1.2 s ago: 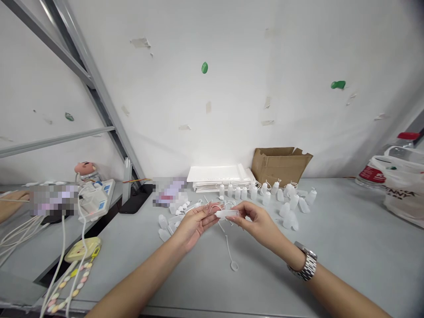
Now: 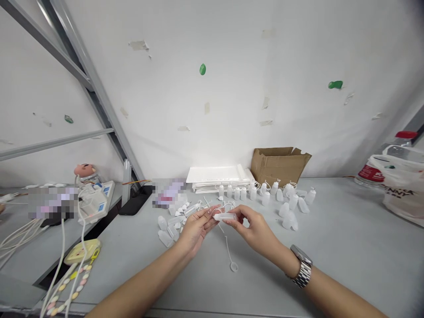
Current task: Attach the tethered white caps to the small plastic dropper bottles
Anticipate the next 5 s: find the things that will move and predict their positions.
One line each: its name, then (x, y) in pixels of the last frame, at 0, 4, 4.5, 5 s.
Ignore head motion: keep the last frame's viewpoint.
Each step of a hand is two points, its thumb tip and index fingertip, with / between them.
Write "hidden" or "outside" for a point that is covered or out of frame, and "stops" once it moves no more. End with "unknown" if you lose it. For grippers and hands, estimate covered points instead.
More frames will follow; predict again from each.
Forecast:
small translucent dropper bottle: (225, 216) (318, 211) stops
small translucent dropper bottle: (293, 223) (277, 239) (229, 228) (236, 213)
right hand: (227, 219)/(229, 219) (279, 245)/(272, 240) (232, 233)/(228, 226) (239, 220)/(238, 215)

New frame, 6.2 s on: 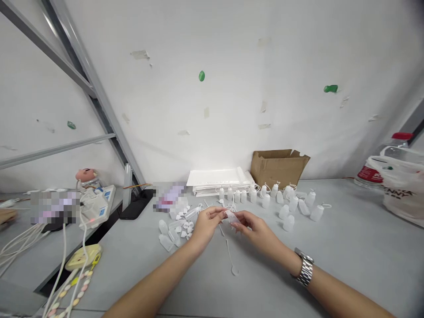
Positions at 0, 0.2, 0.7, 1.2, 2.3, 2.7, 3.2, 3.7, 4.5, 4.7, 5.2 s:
small translucent dropper bottle: (233, 217) (233, 216) (234, 218) (236, 217) (231, 219) (236, 219) (232, 218) (236, 219) (235, 218) (233, 213) (236, 210)
left hand: (229, 211)/(229, 211) (226, 208)/(228, 208) (228, 210)/(230, 208) (230, 209)/(231, 210) (230, 207)/(236, 223) (231, 208)/(237, 207) (227, 207)/(235, 218) (230, 209)/(241, 214) (230, 209)/(237, 207) (224, 203)/(234, 204) (206, 197)/(206, 195)
right hand: (233, 222)/(231, 220) (234, 221)/(233, 220) (235, 223)/(233, 219) (239, 221)/(241, 223) (233, 219)/(236, 232) (234, 223)/(234, 225) (233, 219)/(233, 231) (240, 218)/(235, 227) (237, 217)/(242, 230) (238, 214)/(240, 226) (242, 210)/(238, 220)

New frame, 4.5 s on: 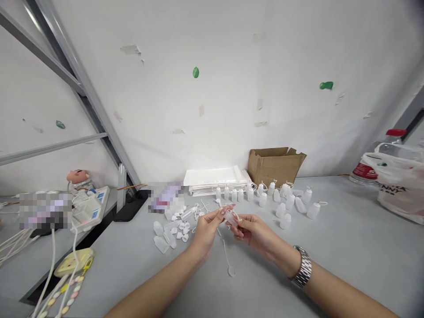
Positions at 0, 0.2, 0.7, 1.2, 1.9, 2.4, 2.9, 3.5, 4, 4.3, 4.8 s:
white cap with tether: hidden hidden hidden (202, 214) (212, 207) (219, 210) stops
left hand: (225, 209)/(233, 207) (219, 203)/(230, 203) (202, 197)/(202, 195) (204, 214)/(206, 214) (213, 204)/(212, 204) (219, 208)/(219, 205) (219, 209)/(220, 204) (220, 208)/(220, 203) (220, 209)/(221, 204) (224, 212)/(227, 208) (222, 210)/(224, 206)
right hand: (233, 217)/(238, 230) (234, 214)/(235, 226) (238, 209)/(234, 219) (235, 213)/(233, 223) (234, 212)/(232, 222) (228, 220)/(230, 223) (230, 224)/(232, 223) (229, 218)/(231, 226) (233, 215)/(233, 224) (237, 210)/(230, 228) (234, 213)/(231, 234)

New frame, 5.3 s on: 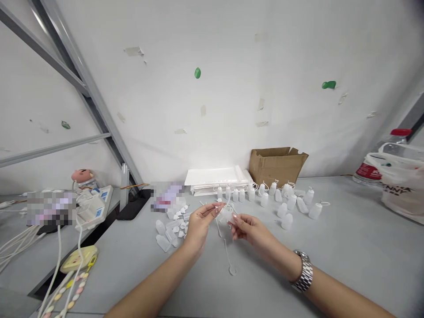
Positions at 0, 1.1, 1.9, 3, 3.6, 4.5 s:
left hand: (221, 208)/(221, 205) (220, 208)/(221, 207) (221, 208)/(222, 207) (211, 204)/(213, 200) (212, 205)/(212, 200) (214, 207)/(213, 202)
right hand: (234, 214)/(231, 227) (228, 221)/(231, 221) (232, 217)/(233, 226) (236, 210)/(236, 226) (235, 212)/(235, 227) (233, 217)/(237, 230)

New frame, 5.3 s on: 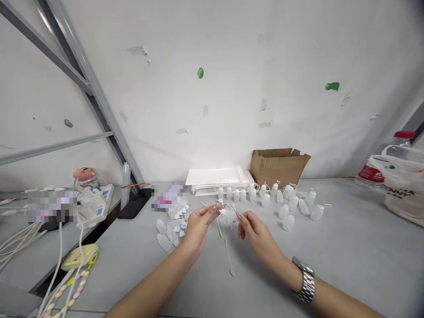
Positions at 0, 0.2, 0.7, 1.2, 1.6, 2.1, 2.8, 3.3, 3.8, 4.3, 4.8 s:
small translucent dropper bottle: (230, 215) (230, 215) (228, 217) (253, 197) (249, 203) stops
white cap with tether: (223, 211) (222, 212) (224, 210) (251, 192) (248, 197) stops
left hand: (218, 205)/(221, 205) (218, 206)/(222, 207) (213, 199)/(222, 199) (228, 223)/(232, 218) (221, 218)/(217, 222) (219, 216)/(218, 211) (219, 216)/(218, 206) (220, 216)/(221, 207) stops
right hand: (238, 213)/(241, 229) (238, 214)/(240, 229) (231, 219)/(226, 217) (250, 198)/(253, 200) (247, 206)/(249, 204) (338, 183)/(333, 179) (320, 199)/(321, 198) (322, 194)/(324, 193) (321, 193)/(323, 196) (330, 205)/(325, 196) (317, 198)/(311, 198)

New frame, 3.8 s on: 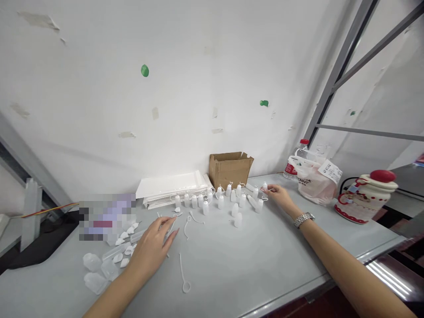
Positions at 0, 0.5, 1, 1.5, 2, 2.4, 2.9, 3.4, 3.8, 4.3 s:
small translucent dropper bottle: (238, 219) (238, 219) (238, 219) (218, 218) (196, 217) (189, 226) (185, 226) (183, 226) (186, 221) (182, 229)
left hand: (174, 230)/(177, 219) (174, 230)/(178, 220) (174, 231)/(178, 221) (171, 229)/(170, 227) (174, 228)/(168, 226) (169, 221)/(168, 225) (172, 226)/(179, 223) (164, 221)/(172, 210) (173, 231)/(184, 215) (173, 221)/(180, 221)
right hand: (261, 189)/(263, 191) (267, 197)/(265, 190) (254, 196)/(252, 196) (217, 216)/(218, 213) (190, 214)/(197, 216) (185, 225)/(188, 226) (184, 226)/(185, 228) (181, 230)/(182, 230) (184, 224)/(182, 226) (180, 235)/(182, 237)

